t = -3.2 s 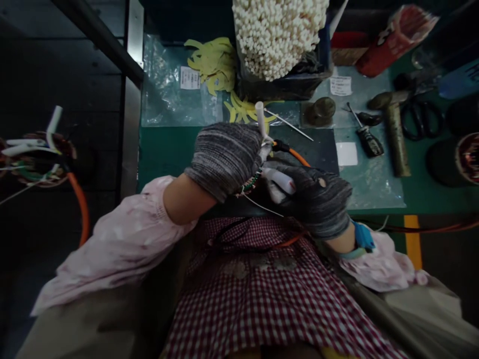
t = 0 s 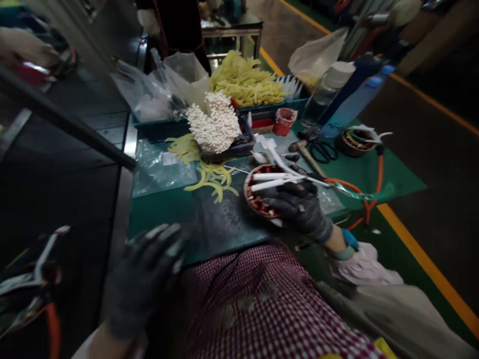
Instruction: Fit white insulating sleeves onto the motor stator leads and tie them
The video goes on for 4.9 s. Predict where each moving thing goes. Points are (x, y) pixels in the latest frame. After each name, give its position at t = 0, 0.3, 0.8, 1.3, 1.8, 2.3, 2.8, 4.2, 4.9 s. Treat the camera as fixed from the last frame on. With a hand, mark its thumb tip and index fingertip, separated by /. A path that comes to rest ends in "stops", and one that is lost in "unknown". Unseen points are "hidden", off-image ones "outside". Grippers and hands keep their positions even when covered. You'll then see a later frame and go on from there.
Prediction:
motor stator with white sleeves and orange cable: (266, 191) (193, 225) (191, 226) (192, 220) (185, 224) (179, 227) (180, 227) (184, 227) (186, 228)
right hand: (268, 215)/(263, 203) (209, 236)/(202, 240) (227, 187)/(227, 182) (214, 199)/(223, 198) (200, 224)/(197, 219) (201, 221)/(199, 217) (200, 215)/(200, 210) (197, 205)/(199, 203) (184, 240)/(175, 238)

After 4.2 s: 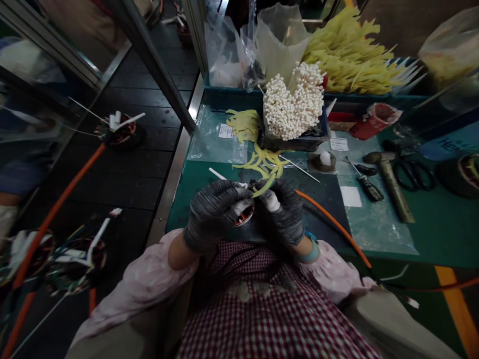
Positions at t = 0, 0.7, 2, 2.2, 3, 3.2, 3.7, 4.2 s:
motor stator with white sleeves and orange cable: (237, 206) (230, 205) (240, 210) (245, 211) (253, 213) stops
left hand: (246, 197)/(251, 194) (233, 199)/(219, 185) (238, 235)/(229, 193) (241, 233)/(229, 194) (246, 229)/(243, 198) stops
right hand: (260, 191)/(255, 188) (233, 219)/(222, 212) (246, 232)/(233, 230) (254, 226)/(247, 216) (255, 219)/(260, 194) (254, 222)/(260, 196) (258, 219)/(261, 195) (256, 222)/(258, 200)

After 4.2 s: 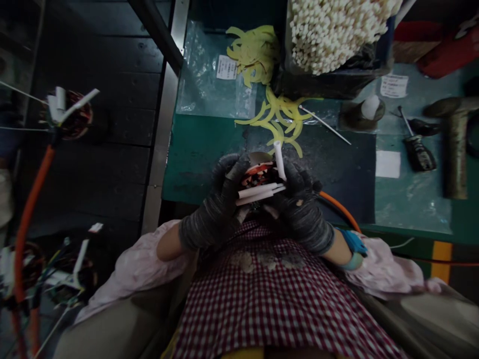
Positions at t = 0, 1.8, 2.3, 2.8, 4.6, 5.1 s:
motor stator with white sleeves and orange cable: (260, 181) (256, 162) (247, 162) (243, 164) stops
left hand: (251, 202)/(249, 162) (239, 184)/(251, 179) (249, 178)/(246, 178) (245, 180)/(245, 180) (249, 187)/(244, 180) (248, 189)/(244, 180)
right hand: (262, 193)/(266, 167) (284, 179)/(283, 160) unknown

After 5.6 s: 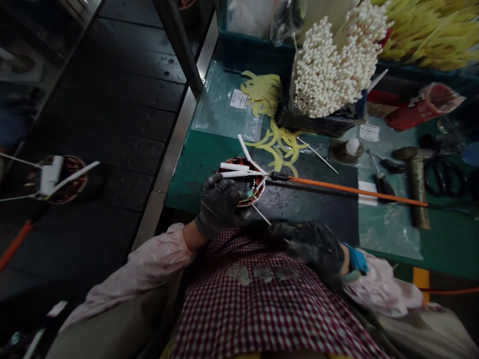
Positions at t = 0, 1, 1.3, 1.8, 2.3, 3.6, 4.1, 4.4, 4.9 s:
left hand: (249, 204)/(246, 195) (252, 201)/(248, 197) (250, 202)/(248, 196) (249, 203)/(248, 199) (222, 198)/(230, 199) (253, 203)/(250, 195) (251, 208)/(249, 197) stops
right hand: (276, 242)/(260, 238) (251, 191)/(247, 188) (252, 206)/(248, 204) (240, 169)/(234, 159) (264, 183)/(262, 161) (310, 201)/(311, 213) unknown

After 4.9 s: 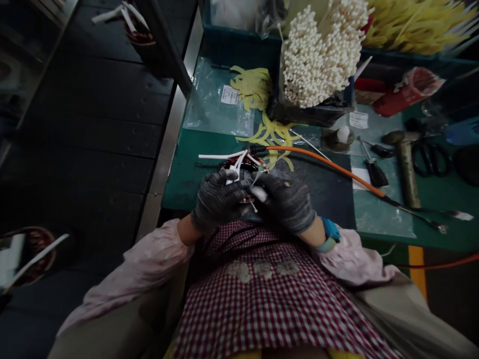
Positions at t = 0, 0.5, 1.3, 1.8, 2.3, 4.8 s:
motor stator with white sleeves and orange cable: (245, 181) (243, 182) (240, 180) (245, 179) (247, 176) (271, 180)
small white glue bottle: (343, 134) (343, 134) (343, 134) (338, 130) (293, 195) (362, 130)
left hand: (247, 204)/(247, 194) (248, 204)/(246, 193) (246, 205)/(249, 201) (242, 167)/(243, 151) (247, 167)/(244, 155) (278, 190)/(286, 159)
right hand: (250, 188)/(252, 177) (250, 188)/(247, 187) (253, 174)/(243, 174) (331, 131)/(339, 131) (293, 195)/(291, 187) (358, 138)/(358, 122)

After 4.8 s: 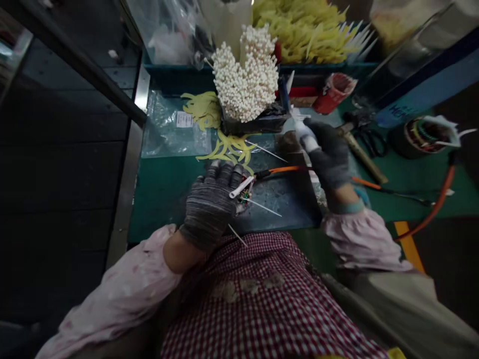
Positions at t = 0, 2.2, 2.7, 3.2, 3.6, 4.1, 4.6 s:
motor stator with white sleeves and orange cable: (422, 138) hidden hidden (249, 196) (204, 207) (225, 200) (224, 198)
small white glue bottle: (303, 131) (290, 132) stops

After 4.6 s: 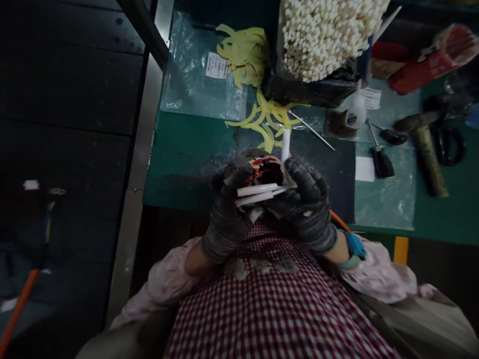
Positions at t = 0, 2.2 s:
short black-handled screwdriver: (381, 162) (305, 200)
right hand: (269, 196)/(274, 165) (310, 213)/(278, 202)

